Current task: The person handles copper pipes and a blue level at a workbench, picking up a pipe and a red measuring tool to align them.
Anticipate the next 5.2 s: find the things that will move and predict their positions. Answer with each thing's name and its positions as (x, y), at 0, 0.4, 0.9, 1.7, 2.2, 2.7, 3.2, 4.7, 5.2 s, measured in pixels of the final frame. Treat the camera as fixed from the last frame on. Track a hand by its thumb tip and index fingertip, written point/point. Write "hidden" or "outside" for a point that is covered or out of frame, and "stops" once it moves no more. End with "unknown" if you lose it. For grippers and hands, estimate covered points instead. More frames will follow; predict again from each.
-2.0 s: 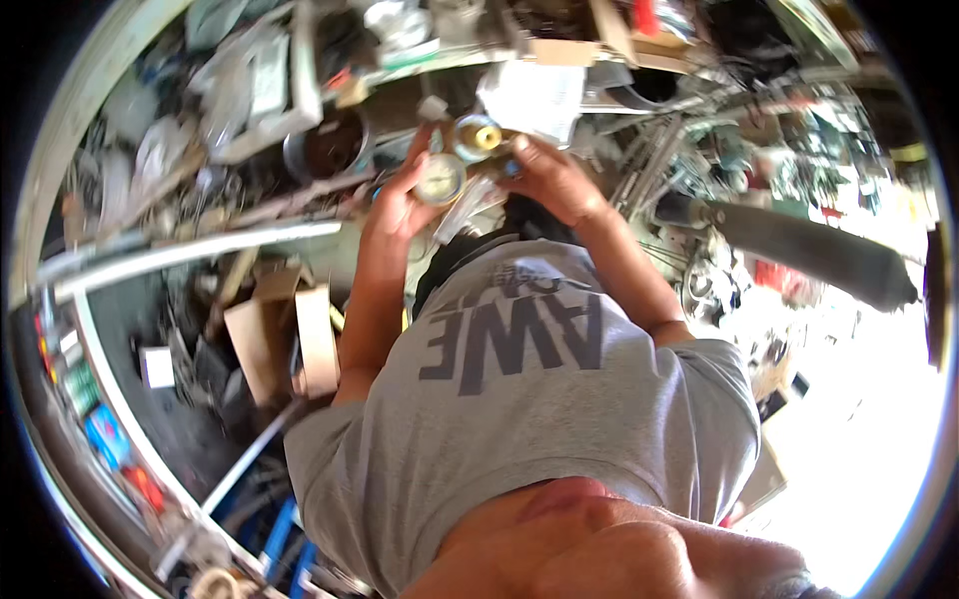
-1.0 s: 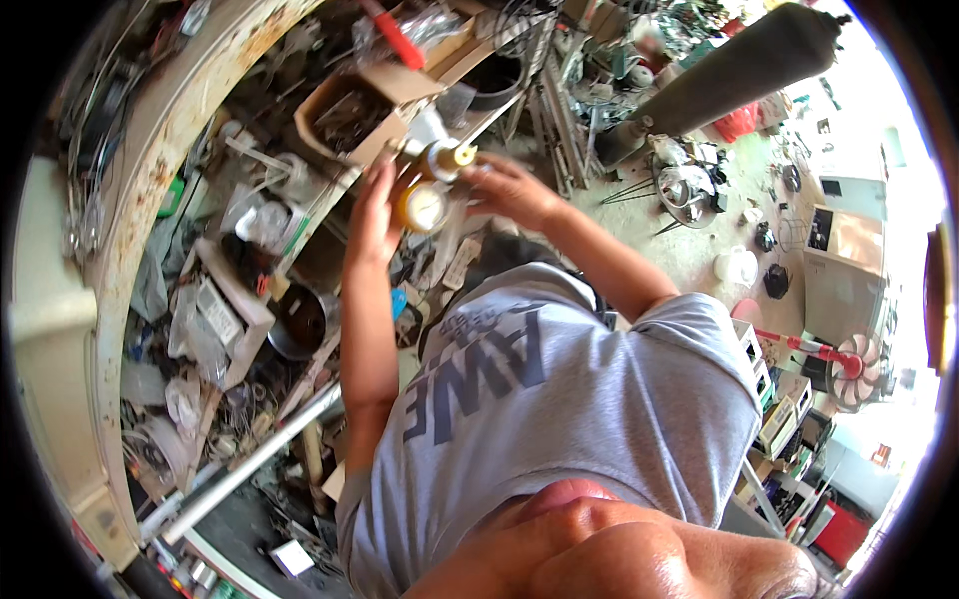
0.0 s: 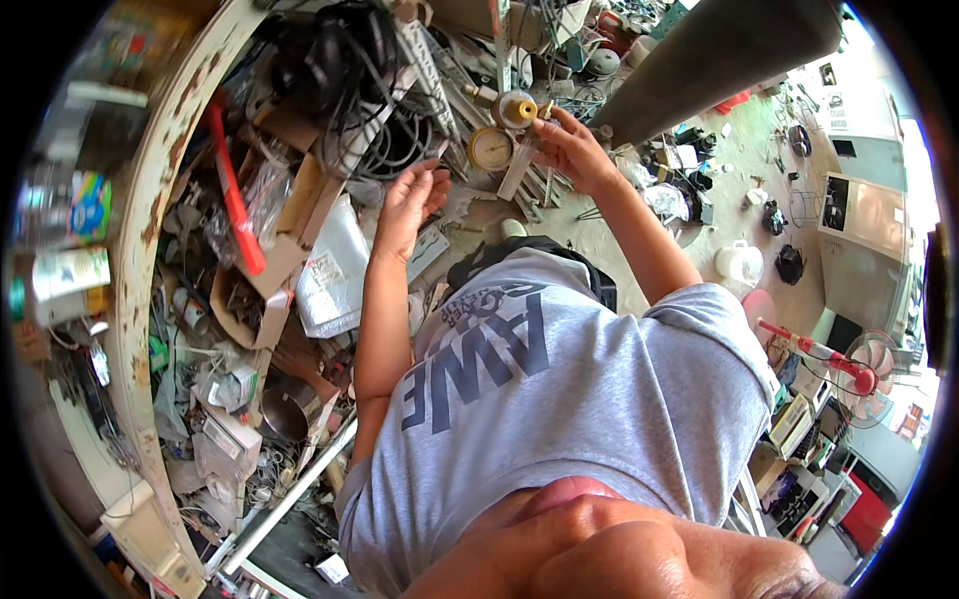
brass gas regulator with gauge: (506, 130) (542, 80) (520, 72) (624, 60) (576, 0) hidden hidden hidden hidden
red rod case body with copper rods: (220, 147) (220, 147) (220, 147) (220, 147) (220, 147) (220, 147) (220, 147) (212, 154) (224, 211)
red rod case cap: (244, 232) (244, 232) (244, 232) (244, 232) (244, 232) (244, 232) (244, 232) (222, 202) (291, 287)
left hand: (427, 172)/(437, 164) (508, 100)/(512, 94) (514, 98)/(511, 84) (493, 142)/(496, 143) (402, 246)/(405, 252) (383, 347)/(388, 354) (393, 333)/(396, 346) (339, 417)/(327, 403) (278, 355)/(281, 324)
right hand: (542, 121)/(533, 114) (576, 71)/(560, 63) (553, 106)/(535, 100) (649, 67)/(640, 68) outside (536, 6)/(541, 11) (602, 36)/(597, 35) (219, 181)/(216, 192) (330, 291)/(323, 271)

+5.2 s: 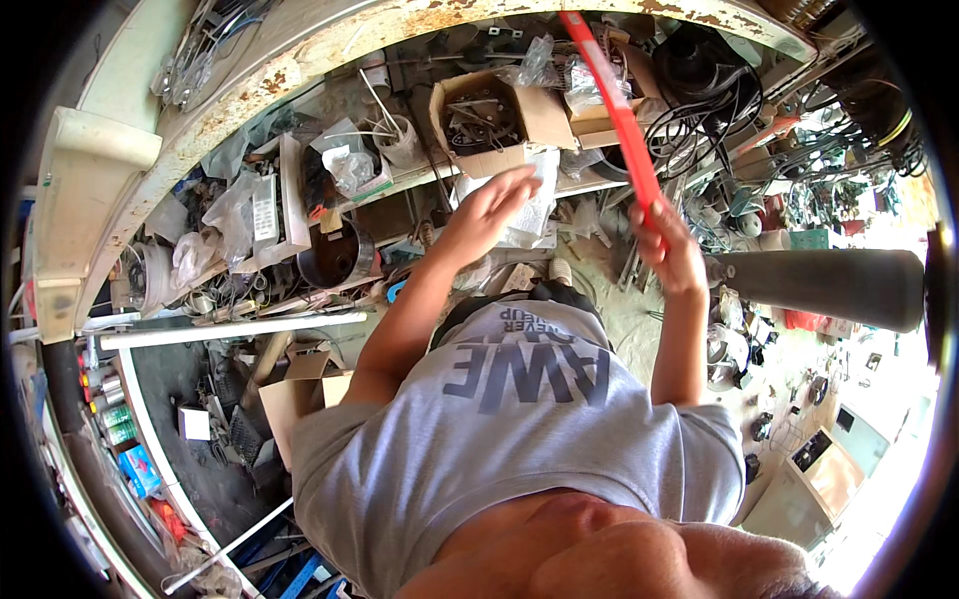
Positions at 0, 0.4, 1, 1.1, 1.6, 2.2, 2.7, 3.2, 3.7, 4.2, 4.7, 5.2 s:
red rod case body with copper rods: (592, 57) (566, 63) (568, 47) (575, 50) (570, 45) (586, 55) (591, 65) (590, 66) (618, 59) (608, 63) stops
red rod case cap: (638, 168) (613, 198) (660, 187) (670, 182) (695, 251) (666, 94) (634, 72) (641, 76) stops
left hand: (525, 192)/(535, 173) (587, 103)/(602, 112) (570, 20)/(586, 38) (576, 25)/(591, 44) (590, 30)/(597, 46) (602, 85)/(614, 93) (601, 139)/(619, 147) (605, 187)/(619, 202) (535, 197)/(550, 203) (510, 206)/(529, 210) (437, 199)/(449, 201) (447, 162)/(460, 160)
right hand: (657, 204)/(638, 183) (626, 242)/(604, 216) (664, 225)/(642, 210) (675, 217)/(652, 204) (709, 297)/(674, 274) (663, 122)/(672, 105) (630, 98)/(643, 75) (625, 121)/(609, 121) (653, 140)/(630, 134) (676, 148)/(637, 148) (564, 195)/(546, 199) (500, 218)/(495, 217)

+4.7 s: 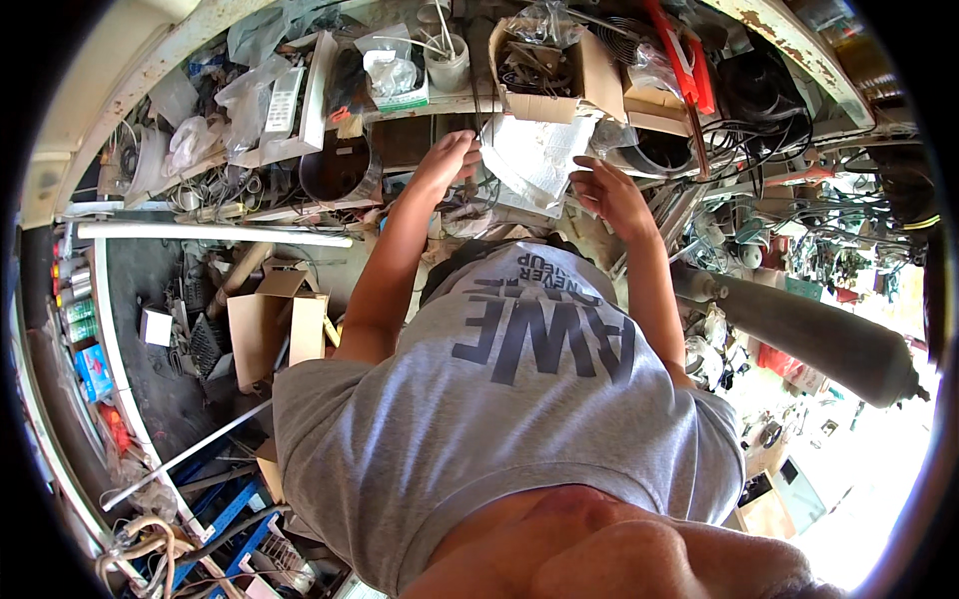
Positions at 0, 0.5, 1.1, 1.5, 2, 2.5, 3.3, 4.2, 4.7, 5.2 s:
bunch of long brown brazing rods: hidden (484, 90) (504, 113) (461, 127) (507, 114) (647, 160) (709, 206) (729, 248) (712, 231) (702, 185)
left hand: (465, 133)/(476, 139) (486, 99)/(499, 100) (515, 154)/(532, 161) (433, 245)/(446, 252) (369, 198)/(381, 198) (472, 99)/(499, 102) (581, 111)/(597, 123) (655, 94)/(661, 101) (666, 99)/(685, 118) (682, 115)/(693, 125)
right hand: (598, 163)/(577, 162) (528, 166)/(521, 166) (526, 122)/(498, 130) (471, 117)/(446, 118) (567, 83)/(551, 77) (743, 209)/(734, 200) (736, 221)/(723, 206) (743, 293)/(743, 277) (726, 265)/(730, 251) (715, 204)/(716, 177)

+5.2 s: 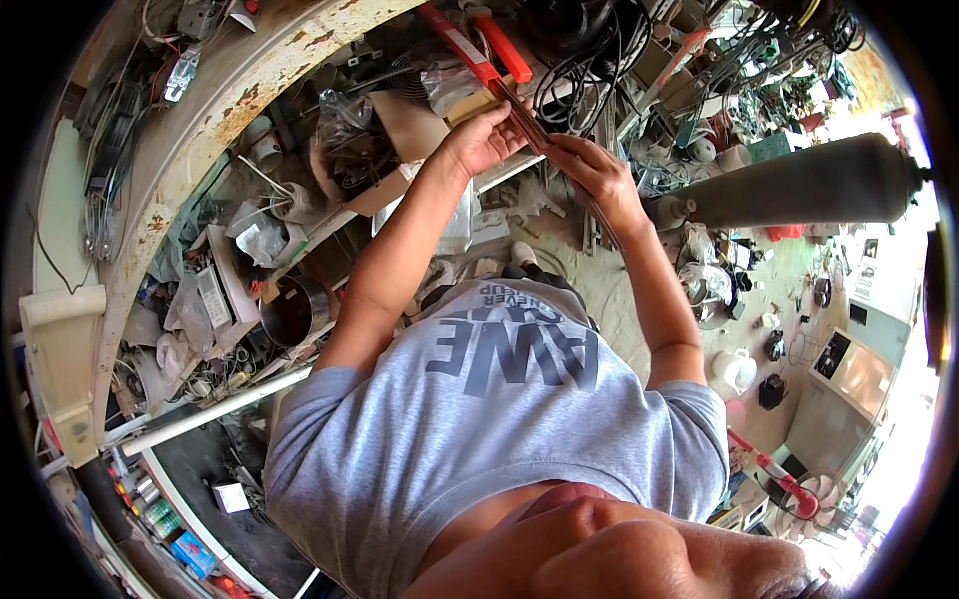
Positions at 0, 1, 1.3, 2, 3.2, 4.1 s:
bunch of long brown brazing rods: (557, 156) (531, 129) hidden hidden hidden hidden
blue square plastic tube: hidden hidden hidden hidden (292, 93) (297, 155)
left hand: (506, 101)/(524, 100) (511, 111)/(530, 111) (486, 130)/(509, 129) (316, 325)/(322, 303) (325, 328)/(331, 313) (323, 301)/(335, 285)
right hand: (573, 170)/(552, 147) (554, 159)/(564, 150) (545, 126)/(558, 120) (311, 136)/(307, 129) (293, 88)/(298, 97) (329, 126)/(328, 150)

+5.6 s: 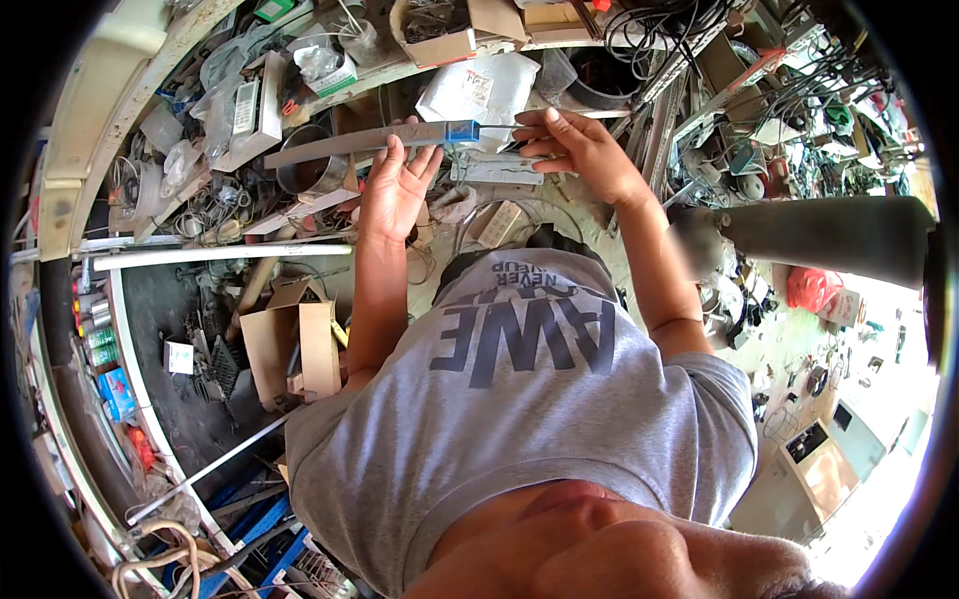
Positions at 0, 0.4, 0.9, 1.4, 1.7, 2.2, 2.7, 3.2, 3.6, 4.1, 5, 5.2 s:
blue square plastic tube: (372, 139) (330, 204) (336, 197) (399, 156) (431, 151) (354, 148) (331, 156) (337, 156) (338, 158) (335, 174) (329, 152) (327, 154)
thin dark brazing rod: (502, 127) (466, 178) (502, 146) (561, 128) (588, 125) (583, 124) (650, 109) (659, 98) (648, 77) (609, 44) hidden hidden
left hand: (389, 140)/(402, 122) (359, 201)/(366, 180) (356, 190)/(365, 181) (432, 149)/(431, 135) (466, 144)/(460, 133) (383, 136)/(384, 129) (338, 145)/(346, 139) (345, 147)/(355, 143) (344, 149)/(355, 143) (344, 165)/(354, 159) (302, 164)/(316, 134) (303, 167)/(320, 135)
right hand: (553, 113)/(523, 123) (492, 180)/(492, 173) (572, 132)/(559, 132) (614, 115)/(592, 122) (629, 117)/(611, 125) (699, 164)/(690, 160) (697, 184)/(681, 184) (707, 173)/(692, 174) (682, 128)/(670, 132) (628, 74)/(635, 76) (535, 58)/(531, 40) (505, 89)/(476, 79)

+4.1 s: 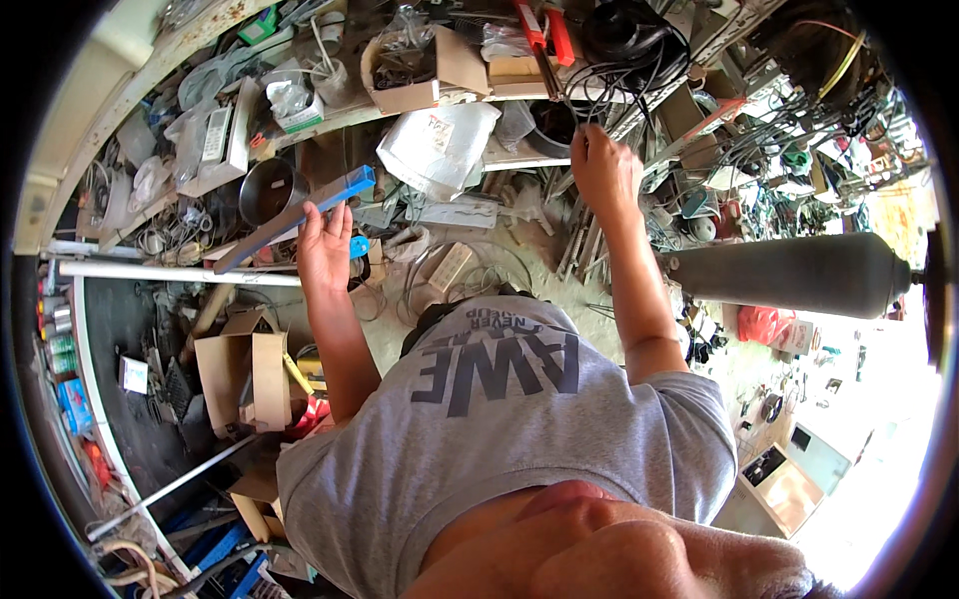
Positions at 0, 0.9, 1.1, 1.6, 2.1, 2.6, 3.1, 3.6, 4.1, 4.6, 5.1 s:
blue square plastic tube: (295, 216) (291, 199) (289, 202) (302, 223) (291, 220) (286, 210) (279, 206) (283, 200) (235, 221) (206, 252) (253, 228)
bunch of pale metal rods: hidden hidden hidden hidden (434, 220) (423, 224) (415, 223) (432, 232) (399, 213) (466, 195) (483, 189)
left hand: (304, 208)/(313, 202) (265, 210)/(280, 180) (266, 213)/(284, 182) (383, 215)/(366, 200) (350, 219)/(341, 203) (331, 212)/(326, 198) (315, 208)/(312, 193) (321, 206)/(320, 191) (255, 216)/(258, 208) (224, 233)/(223, 232) (230, 241)/(244, 216)
right hand: (581, 132)/(589, 134) (492, 119)/(490, 101) (458, 155)/(432, 142) (446, 177)/(416, 182) (434, 195)/(410, 212) (428, 205)/(415, 227) (439, 225)/(434, 239) (428, 219)/(418, 240) (462, 220)/(454, 238) (524, 215)/(517, 230) (544, 226)/(534, 237)

